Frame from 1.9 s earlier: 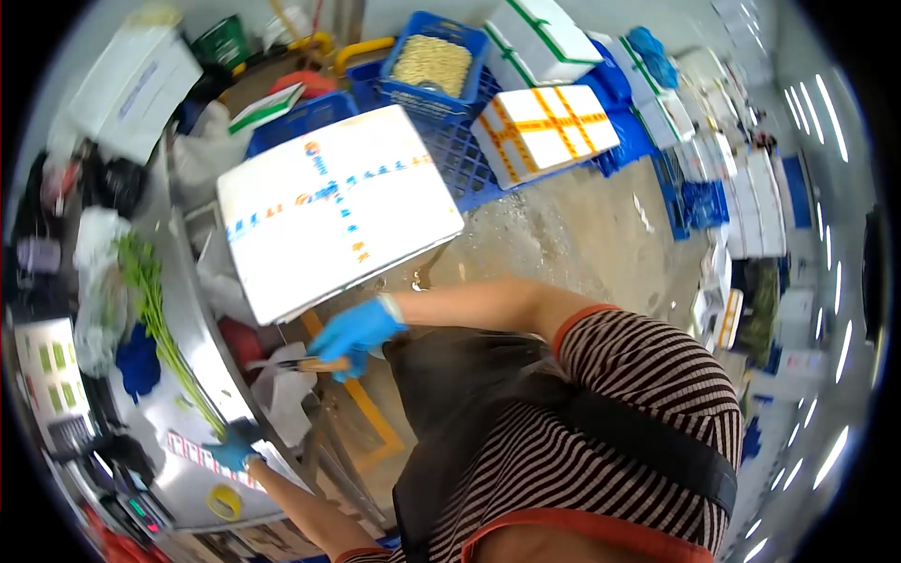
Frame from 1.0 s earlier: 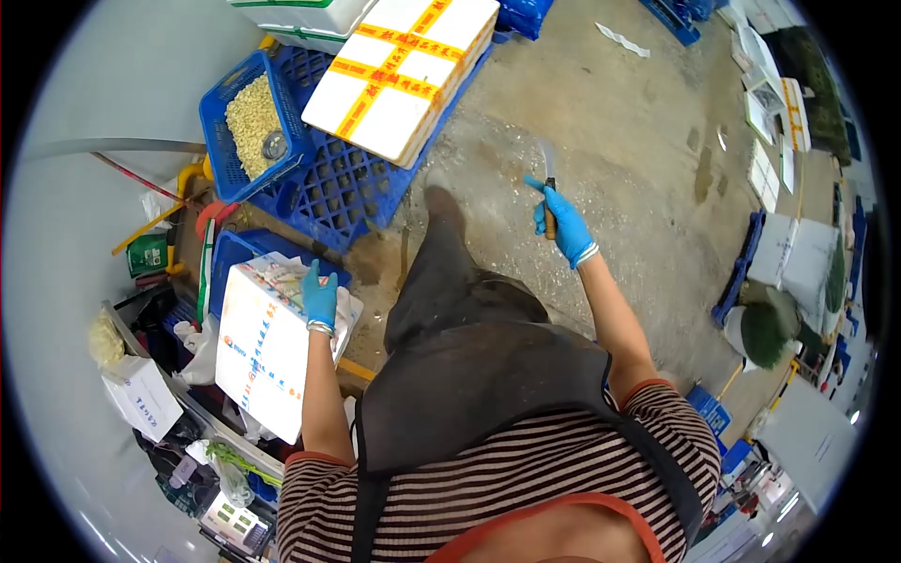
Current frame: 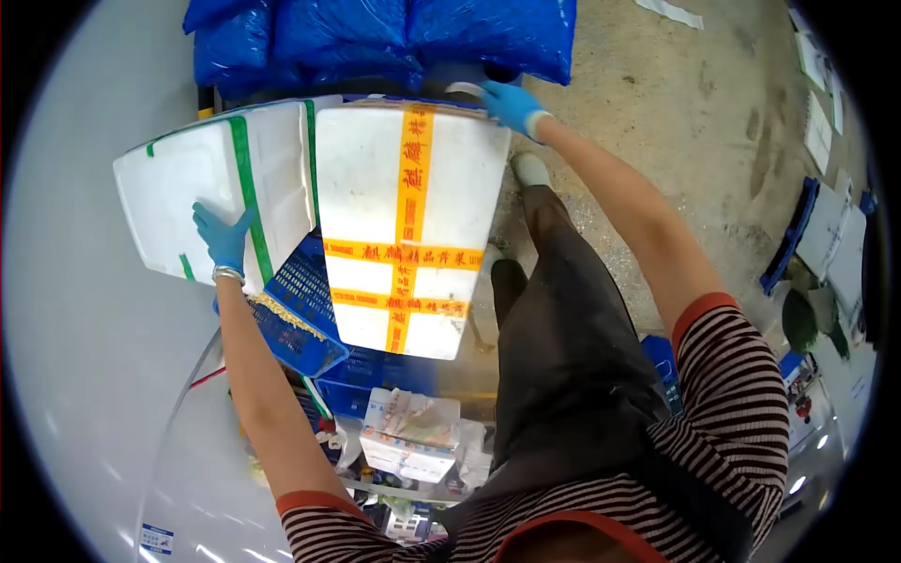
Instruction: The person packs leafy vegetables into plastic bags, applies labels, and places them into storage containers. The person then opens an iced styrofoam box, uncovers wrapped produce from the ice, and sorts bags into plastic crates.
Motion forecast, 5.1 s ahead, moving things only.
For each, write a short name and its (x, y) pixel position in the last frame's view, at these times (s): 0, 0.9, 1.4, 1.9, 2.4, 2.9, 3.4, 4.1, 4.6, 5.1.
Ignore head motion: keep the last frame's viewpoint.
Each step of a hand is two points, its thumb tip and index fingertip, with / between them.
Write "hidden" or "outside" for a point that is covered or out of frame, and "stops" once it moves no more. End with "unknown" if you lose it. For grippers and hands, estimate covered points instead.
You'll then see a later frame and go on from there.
curved knife with wooden handle: (476, 91) hidden hidden hidden (464, 378) hidden hidden (512, 351) (528, 177) (515, 161)
white foam lid with orange tape: (410, 225) (415, 208) (414, 213) (406, 249) (400, 279) (400, 279) (400, 279) (401, 289) (405, 268) (399, 274)
right hand: (481, 96)/(479, 94) (398, 103)/(402, 106) (509, 134)/(503, 140) unknown

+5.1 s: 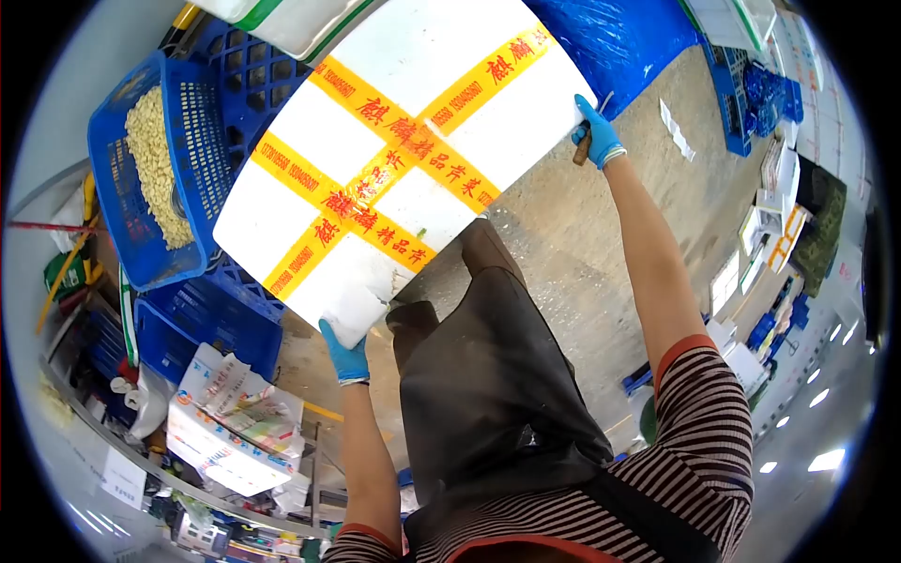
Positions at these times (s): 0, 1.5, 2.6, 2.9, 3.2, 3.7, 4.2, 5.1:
curved knife with wooden handle: (588, 131) (453, 250) (474, 270) (481, 254) (489, 236) (503, 203) (452, 240) (343, 323)
white foam box with orange tape: (401, 166) (401, 166) (401, 166) (401, 166) (401, 166) (405, 135) stops
white foam lid with orange tape: (397, 158) (444, 177) (444, 177) (454, 155) (472, 104) outside outside (67, 403)
left hand: (321, 321)/(334, 305) (327, 315)/(344, 305) (345, 326)/(333, 310) (347, 336)/(321, 319) (288, 351)/(250, 334) (257, 90)/(211, 61) (129, 100)/(102, 85) (83, 499)/(80, 481)
right hand: (581, 94)/(576, 111) (444, 264)/(435, 260) (470, 266)/(459, 257) (488, 227)/(477, 218) (461, 251)/(444, 209) (496, 177)/(491, 177) (351, 54)/(347, 68) (322, 332)/(329, 344)

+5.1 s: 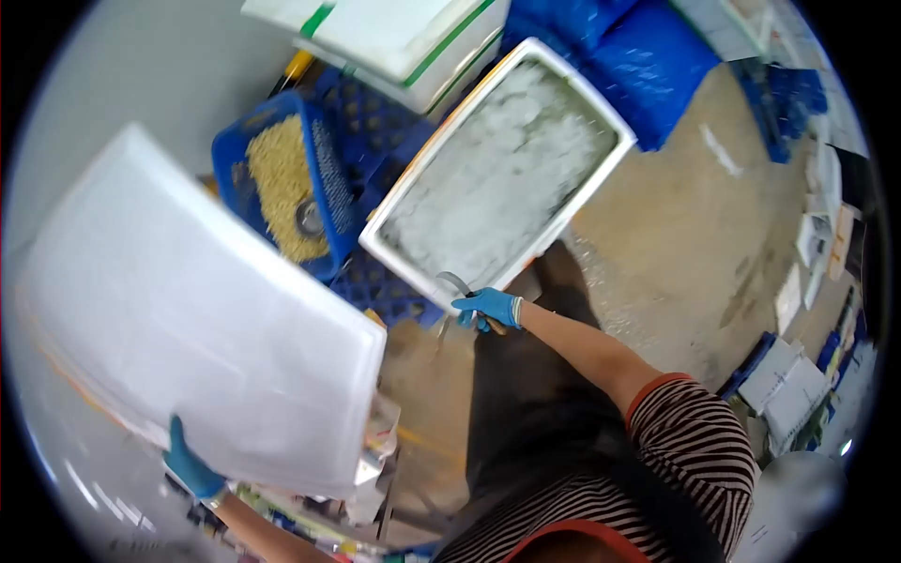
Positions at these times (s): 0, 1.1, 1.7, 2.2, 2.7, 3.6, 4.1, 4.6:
curved knife with wooden handle: (472, 298) (776, 346) (819, 318) hidden hidden (708, 148) outside outside
white foam lid with orange tape: (204, 331) (832, 234) hidden hidden hidden hidden hidden hidden
left hand: (176, 420)/(175, 410) (785, 171)/(764, 161) (692, 157)/(682, 150) (829, 169)/(821, 164) (790, 323)/(778, 326) (671, 410)/(666, 404) (563, 362)/(555, 360) (456, 291)/(458, 291)
right hand: (456, 303)/(458, 316) (794, 331)/(787, 331) (832, 313)/(829, 312) unknown

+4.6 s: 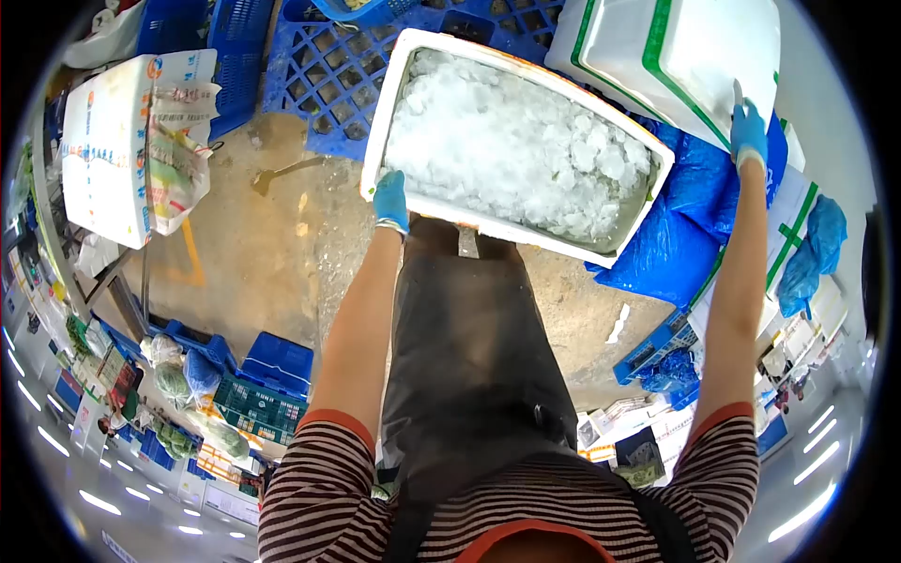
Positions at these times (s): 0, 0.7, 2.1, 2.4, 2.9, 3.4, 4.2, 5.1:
pile of crushed ice: (504, 145) (487, 150) (497, 158) (498, 165) (500, 154) (511, 164) (527, 167) (533, 163)
left hand: (398, 173)/(394, 171) (411, 151)/(383, 151) (439, 142)/(405, 121) (431, 150)/(401, 128) (420, 167)/(401, 150) (461, 202)/(456, 166) (493, 217)/(485, 187) (501, 175)/(474, 139)
right hand: (736, 109)/(749, 100) (416, 87)/(422, 74) (550, 161)/(558, 135) (533, 150)/(536, 118) (470, 159)/(461, 130) (479, 163)/(470, 141) (502, 182)/(480, 165) (526, 144)/(516, 101)

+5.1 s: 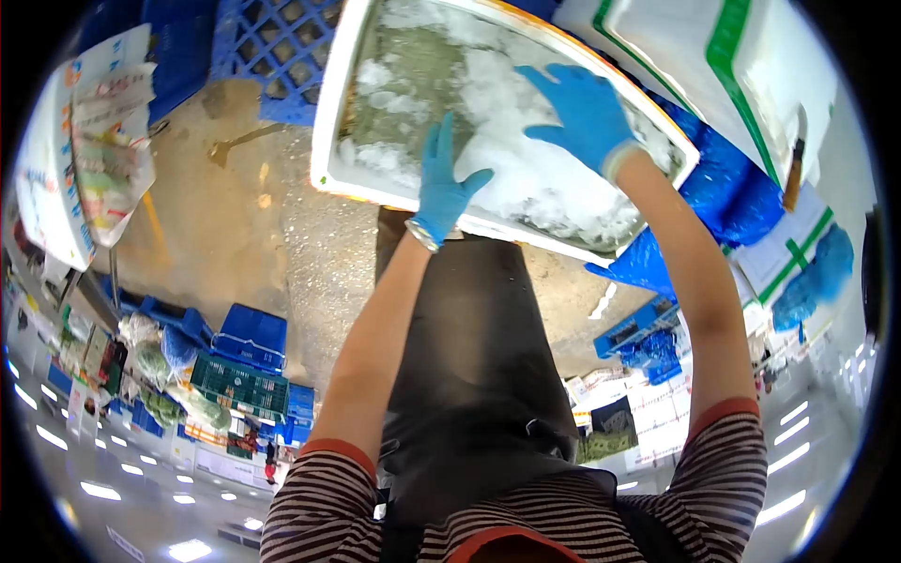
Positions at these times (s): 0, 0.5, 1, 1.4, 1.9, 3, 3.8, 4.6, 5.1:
olive green liner sheet: (479, 120) (479, 120) (479, 120) (479, 120) (469, 123) (477, 151) (510, 175) (497, 159) (509, 161)
pile of crushed ice: (535, 155) (525, 126) (526, 120) (527, 119) (515, 137) (568, 156) (577, 144) (547, 127) (554, 128)
left hand: (491, 172)/(456, 121) (345, 187)/(347, 171) (317, 191)/(321, 182) (322, 174)/(325, 163) (316, 184)/(319, 173) (325, 210)/(325, 204) (324, 134)/(325, 126) (403, 25)/(384, 10) (406, 5)/outside
right hand: (531, 135)/(522, 74) (377, 157)/(373, 154) (433, 152)/(413, 137) (389, 158)/(380, 149) (339, 160)/(345, 159) (612, 274)/(606, 274) (693, 266)/(688, 262) (677, 164)/(674, 161) (694, 207)/(693, 202)

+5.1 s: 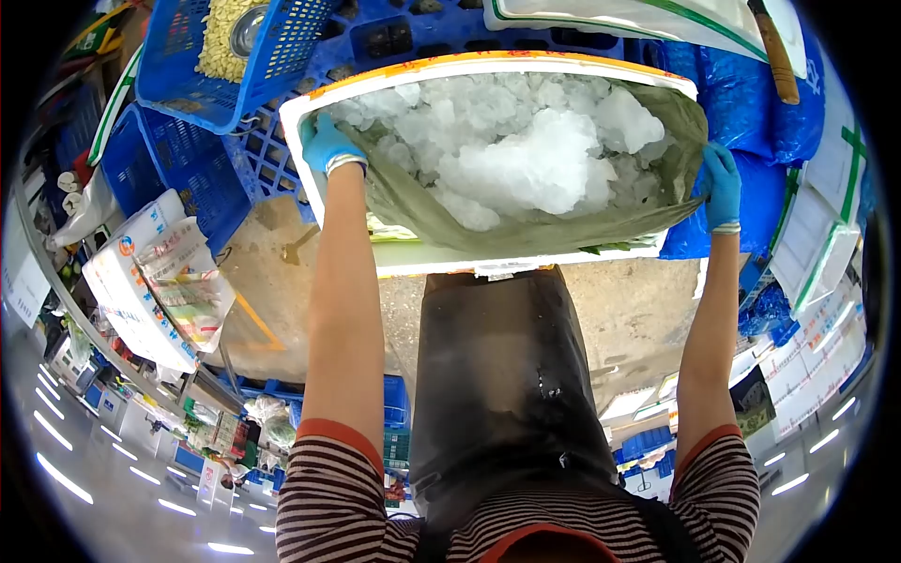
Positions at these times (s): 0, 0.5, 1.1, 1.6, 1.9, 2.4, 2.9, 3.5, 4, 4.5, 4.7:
olive green liner sheet: (507, 190) (507, 187) (518, 192) (512, 195) (522, 213) (524, 163) (492, 177) (436, 191) (484, 234) (473, 438) (415, 464)
pile of crushed ice: (510, 148) (507, 159) (505, 160) (519, 156) (514, 166) (505, 163) (483, 184) hidden hidden hidden hidden
left hand: (324, 117)/(313, 108) (328, 163)/(327, 156) (306, 183)/(310, 175) (274, 183)/(288, 179) (255, 259)/(265, 248) (258, 261)/(263, 261) (308, 273)/(311, 279) (449, 256)/(444, 240) (437, 487)/(434, 478) (518, 474)/(520, 469) (507, 469)/(508, 465)
right hand: (708, 152)/(705, 146) (696, 180)/(696, 176) (717, 160)/(718, 156) (730, 135)/(719, 132) (767, 186)/(754, 174) (760, 202)/(750, 201) (709, 197)/(690, 165) (433, 249)/(428, 226) (472, 260)/(494, 259) (438, 497)/(454, 490) (389, 508)/(402, 501)

